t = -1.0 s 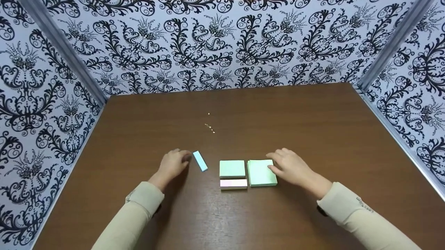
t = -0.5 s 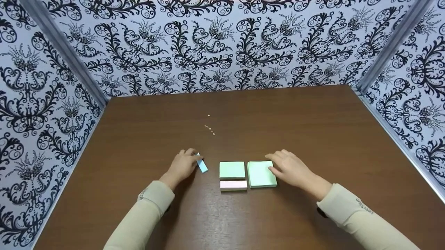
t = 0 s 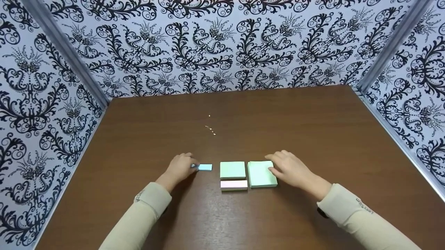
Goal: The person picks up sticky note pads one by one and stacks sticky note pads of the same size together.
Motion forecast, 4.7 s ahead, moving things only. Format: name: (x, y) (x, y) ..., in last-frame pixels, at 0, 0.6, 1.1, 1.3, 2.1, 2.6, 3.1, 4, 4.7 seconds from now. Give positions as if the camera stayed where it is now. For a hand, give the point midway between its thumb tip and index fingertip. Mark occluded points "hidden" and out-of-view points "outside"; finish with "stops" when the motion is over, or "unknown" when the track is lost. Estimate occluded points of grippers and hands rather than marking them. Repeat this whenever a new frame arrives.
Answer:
narrow blue sticky note pad: (202, 167) (200, 168) (198, 167) (198, 167) (234, 180) stops
left hand: (200, 169) (195, 172) (193, 172) (194, 172) (228, 183) (230, 186) (230, 186) (222, 186) (223, 187)
right hand: (269, 165) (268, 165) (269, 165) (269, 165) (267, 168) (266, 169) (266, 169) (249, 185) (248, 185)

